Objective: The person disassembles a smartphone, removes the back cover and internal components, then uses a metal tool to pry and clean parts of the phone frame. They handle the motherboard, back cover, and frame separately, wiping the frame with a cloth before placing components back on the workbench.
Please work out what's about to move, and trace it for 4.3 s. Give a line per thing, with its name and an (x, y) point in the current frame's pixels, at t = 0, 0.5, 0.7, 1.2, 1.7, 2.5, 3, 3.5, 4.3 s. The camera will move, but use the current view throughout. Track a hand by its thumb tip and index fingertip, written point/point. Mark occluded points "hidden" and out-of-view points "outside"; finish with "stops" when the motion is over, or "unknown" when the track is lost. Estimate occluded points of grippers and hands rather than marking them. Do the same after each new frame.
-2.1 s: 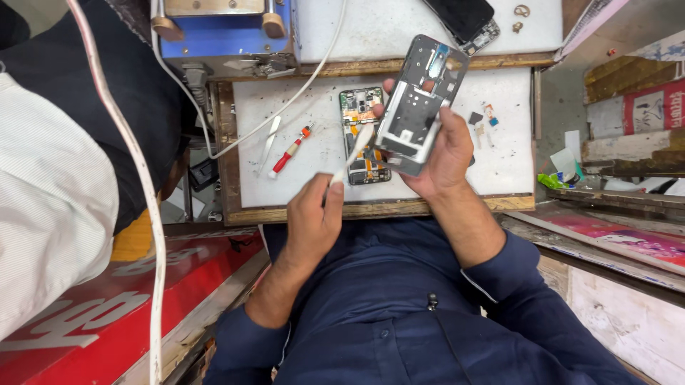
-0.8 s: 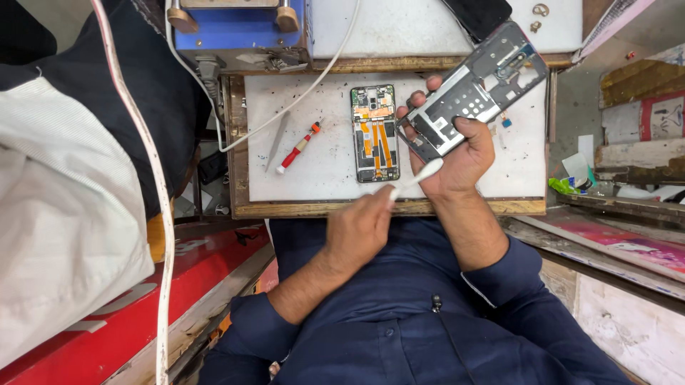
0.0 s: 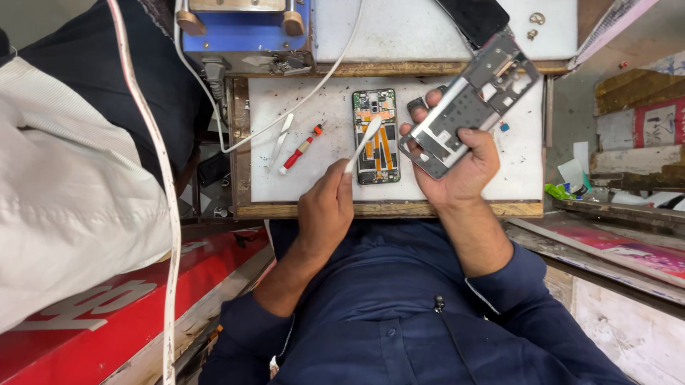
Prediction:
black phone mid-frame: (469, 105) (465, 115) (470, 113) (464, 113) (482, 105) (449, 112) (436, 120) stops
white toothbrush: (351, 164) (371, 176) (369, 182) (377, 172) (368, 190) (253, 154) (262, 131) (256, 148) (256, 148)
metal tweezers: (280, 140) (280, 140) (280, 140) (280, 140) (280, 140) (280, 140) (280, 140) (330, 174) (362, 176)
left hand: (349, 175)/(349, 160) (368, 188)/(365, 172) (367, 191)/(364, 175) (373, 185)/(370, 170) (366, 197)/(363, 182) (256, 166)/(247, 150) (285, 148)/(273, 146) (345, 164)/(333, 162) (373, 166)/(371, 158)
right hand: (467, 133)/(451, 87) (459, 142)/(429, 112) (461, 141)/(441, 103) (460, 142)/(442, 105) (478, 133)/(461, 93) (448, 136)/(426, 103) (442, 135)/(412, 112) (440, 136)/(407, 116) (438, 138)/(406, 118)

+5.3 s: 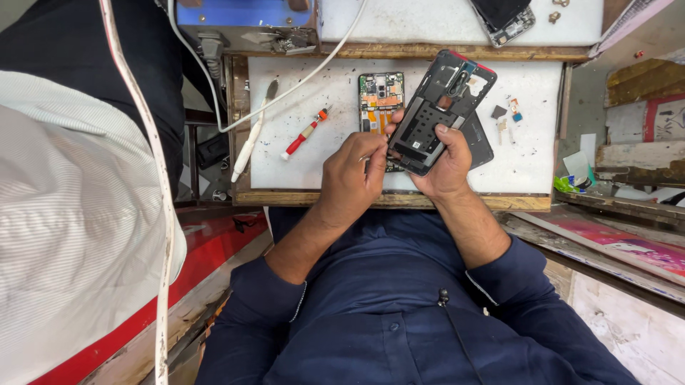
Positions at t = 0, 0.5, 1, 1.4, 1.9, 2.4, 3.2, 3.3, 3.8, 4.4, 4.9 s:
black phone mid-frame: (441, 111) (443, 114) (442, 113) (441, 112) (435, 105) (423, 108) (418, 119) (416, 121) (417, 121) (441, 106) (448, 105)
white toothbrush: (255, 132) (255, 132) (255, 132) (255, 132) (255, 132) (255, 132) (255, 132) (255, 132) (255, 132) (353, 166) (358, 168)
metal tweezers: (371, 156) (361, 144) (366, 143) (386, 160) (410, 169) (411, 154) (305, 131) (292, 123) (286, 125) stops
left hand: (382, 148)/(380, 140) (376, 147)/(371, 141) (377, 142)/(371, 137) (397, 158)/(394, 154) (424, 168)/(422, 163) (429, 152)/(426, 145) (299, 141)/(295, 135) (283, 134)/(277, 128) (254, 148)/(241, 132) (347, 176)/(347, 158) (352, 180)/(349, 163)
right hand: (441, 127)/(408, 108) (441, 132)/(413, 105) (442, 131)/(413, 105) (439, 129)/(408, 106) (467, 108)/(409, 97) (463, 108)/(398, 96) (457, 111)/(391, 107) (444, 115)/(387, 107) (416, 139)/(393, 106) (433, 136)/(409, 98) (438, 132)/(416, 95)

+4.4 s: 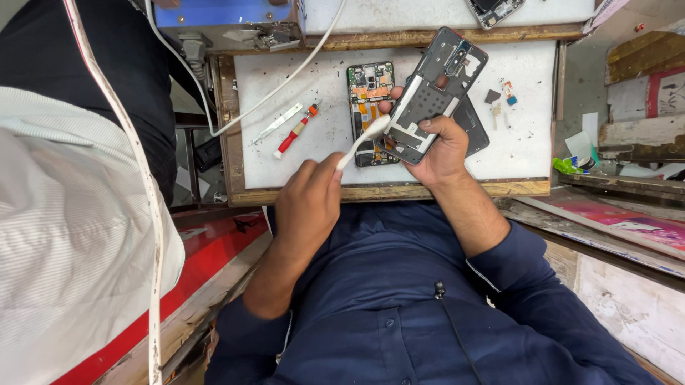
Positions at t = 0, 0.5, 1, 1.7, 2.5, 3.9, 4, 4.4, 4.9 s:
black phone mid-frame: (433, 95) (440, 94) (439, 94) (449, 94) (442, 93) (369, 119) (347, 118) (339, 122) (318, 120)
white toothbrush: (345, 161) (352, 163) (342, 172) (374, 188) (373, 185) (273, 136) stops
left hand: (341, 172)/(341, 153) (347, 175)/(343, 159) (339, 185)/(335, 168) (367, 197)/(364, 183) (367, 195)/(367, 180) (373, 180)/(355, 125) (333, 160)/(346, 117) (299, 154)/(346, 124) (306, 170)/(322, 119)
right hand: (427, 126)/(401, 89) (432, 122)/(407, 86) (433, 122)/(406, 86) (437, 122)/(420, 84) (441, 105)/(416, 81) (396, 160)/(394, 111) (403, 178)/(395, 143) outside/(405, 349) (390, 257)/(389, 269)

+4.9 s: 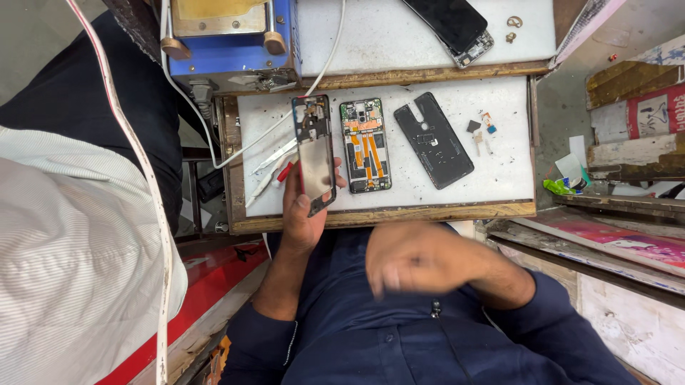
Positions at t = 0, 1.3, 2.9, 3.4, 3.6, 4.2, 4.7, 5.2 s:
black phone mid-frame: (315, 153) (335, 146) (327, 135) (321, 135) stops
phone screen and motherboard assembly: (365, 145) (365, 145) (365, 145) (384, 135) (388, 140) (356, 149) (368, 160) (372, 166)
left hand: (303, 199)/(318, 152) (322, 190)/(313, 151) (328, 177)/(317, 143) (385, 180)/(377, 141) (389, 171)/(381, 128) (343, 147)/(359, 123) (339, 151)/(376, 141) (348, 154)/(388, 145)
right hand: (385, 279)/(384, 291) (467, 161)/(470, 147) unknown

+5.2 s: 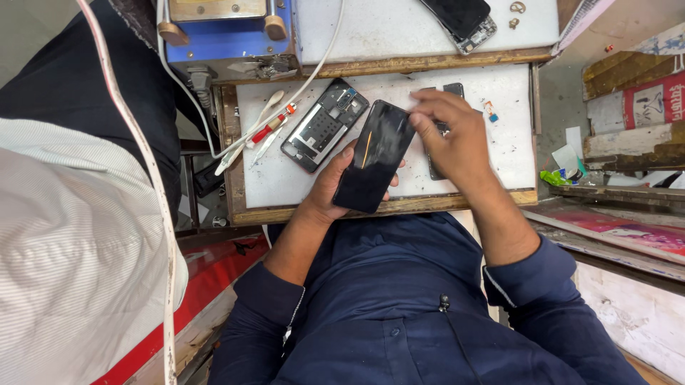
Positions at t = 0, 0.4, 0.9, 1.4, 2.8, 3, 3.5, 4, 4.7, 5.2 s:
phone screen and motherboard assembly: (375, 156) (379, 155) (369, 154) (363, 158) (392, 138) (386, 147) (347, 119) (382, 165) (379, 121) (366, 136)
left hand: (348, 146)/(389, 136) (352, 142)/(387, 134) (352, 138)/(381, 136) (350, 137)/(378, 131) (387, 153)/(392, 116) (375, 167)/(383, 126) (334, 145)/(351, 112) (353, 160)/(387, 143) (334, 149)/(360, 119) (311, 136)/(374, 121)
right hand: (405, 131)/(411, 106) (384, 139)/(403, 93) (355, 163)/(367, 107) (352, 160)/(367, 89) (411, 91)/(399, 43) (424, 43)/(409, 0) (344, 147)/(345, 92) (389, 32)/(379, 1) (311, 160)/(285, 120) (346, 254)/(316, 247)

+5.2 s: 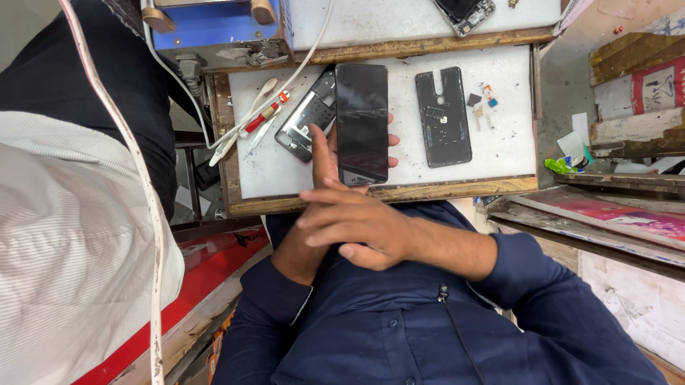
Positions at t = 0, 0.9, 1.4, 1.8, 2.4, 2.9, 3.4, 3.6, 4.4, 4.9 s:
phone screen and motherboard assembly: (362, 124) (357, 124) (365, 128) (383, 116) (400, 169) (406, 132) (387, 100) (405, 102) (389, 150) (375, 133)
left hand: (306, 126)/(370, 109) (317, 125)/(368, 105) (337, 137)/(356, 109) (372, 147)/(381, 110) (388, 192)/(406, 162) (404, 153)/(400, 132) (387, 127)/(376, 93) (404, 150)/(384, 102) (343, 108)/(316, 67) (368, 177)/(357, 124)
right hand: (342, 244)/(313, 238) (406, 175)/(410, 156) (397, 162)/(386, 122) (431, 119)/(424, 74) (459, 86)/(405, 60) (457, 95)/(413, 49) (409, 140)/(397, 91) (413, 125)/(389, 96) (396, 143)/(385, 123) (432, 127)/(422, 97)

